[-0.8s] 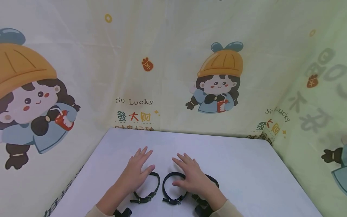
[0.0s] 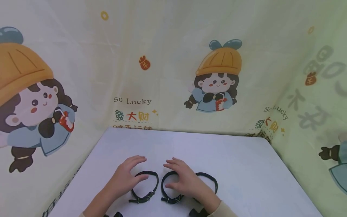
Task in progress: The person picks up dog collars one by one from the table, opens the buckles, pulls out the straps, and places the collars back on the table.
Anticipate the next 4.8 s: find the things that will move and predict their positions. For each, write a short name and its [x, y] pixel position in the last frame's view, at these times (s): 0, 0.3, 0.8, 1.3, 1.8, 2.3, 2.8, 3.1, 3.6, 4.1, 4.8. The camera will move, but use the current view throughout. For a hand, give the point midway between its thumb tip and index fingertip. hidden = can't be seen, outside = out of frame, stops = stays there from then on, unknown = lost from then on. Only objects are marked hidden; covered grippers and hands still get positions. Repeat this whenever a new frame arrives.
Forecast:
black dog collar with metal buckle: [145, 187] [145, 187] [145, 187] [145, 187] [145, 188] [145, 188] [145, 188] [145, 187] [146, 183] [147, 178] [148, 174]
left hand: [146, 169] [145, 175] [141, 183] [139, 192] [138, 196] [138, 200] [138, 200] [138, 200] [139, 195] [140, 189] [142, 179]
right hand: [163, 177] [160, 180] [156, 186] [153, 194] [151, 198] [150, 199] [149, 196] [149, 194] [151, 189] [152, 183] [154, 177]

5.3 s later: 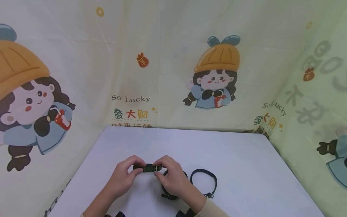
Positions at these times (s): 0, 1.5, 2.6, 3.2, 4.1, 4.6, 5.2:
left hand: [143, 170] [151, 164] [151, 163] [154, 165] stops
right hand: [152, 171] [157, 165] [156, 164] [153, 165] [157, 166] [158, 165] [160, 163]

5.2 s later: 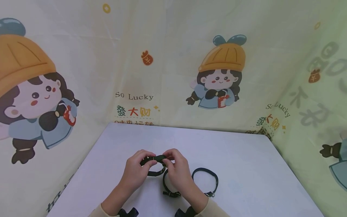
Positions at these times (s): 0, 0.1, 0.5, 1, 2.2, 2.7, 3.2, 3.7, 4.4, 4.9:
left hand: [156, 161] [156, 161] [155, 160] [157, 158] [158, 161] [159, 163] [158, 165] [158, 166] [159, 165] [159, 168]

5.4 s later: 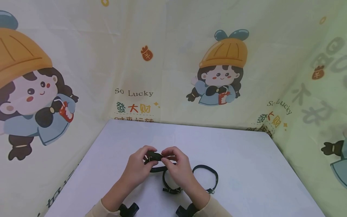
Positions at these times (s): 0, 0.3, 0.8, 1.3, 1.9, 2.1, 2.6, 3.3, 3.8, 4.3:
black dog collar with metal buckle: [157, 162] [156, 161] [156, 160] [158, 161] [158, 162] [158, 162] [158, 163] [158, 166] [158, 169] [158, 169]
left hand: [156, 159] [155, 157] [154, 156] [153, 156] [152, 154] [151, 154] [153, 155] [157, 158] [158, 162] [154, 160]
right hand: [160, 157] [162, 156] [163, 156] [166, 156] [169, 156] [169, 156] [165, 157] [161, 158] [160, 161] [163, 160]

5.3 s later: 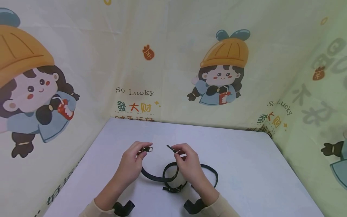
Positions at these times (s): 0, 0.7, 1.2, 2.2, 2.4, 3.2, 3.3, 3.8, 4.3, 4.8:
black dog collar with metal buckle: [159, 177] [160, 173] [162, 167] [166, 162] [166, 162] [171, 156] [171, 156] [173, 150] [175, 146] [177, 143]
left hand: [148, 150] [140, 148] [136, 147] [132, 148] [132, 147] [130, 145] [130, 144] [132, 140] [135, 135] [137, 133]
right hand: [173, 153] [181, 151] [188, 151] [198, 149] [199, 149] [207, 146] [208, 146] [210, 143] [210, 141] [210, 140]

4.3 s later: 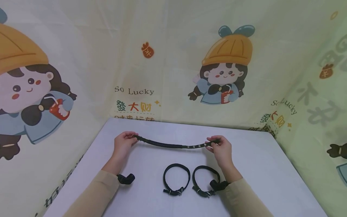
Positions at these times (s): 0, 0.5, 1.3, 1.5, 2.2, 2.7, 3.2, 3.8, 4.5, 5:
left hand: [135, 136] [136, 134] [136, 134] [135, 134] [127, 135] [124, 133] [126, 131] [135, 136] [151, 144] [158, 152]
right hand: [212, 141] [212, 140] [215, 142] [217, 142] [221, 142] [224, 142] [225, 142] [218, 142] [204, 148] [196, 154]

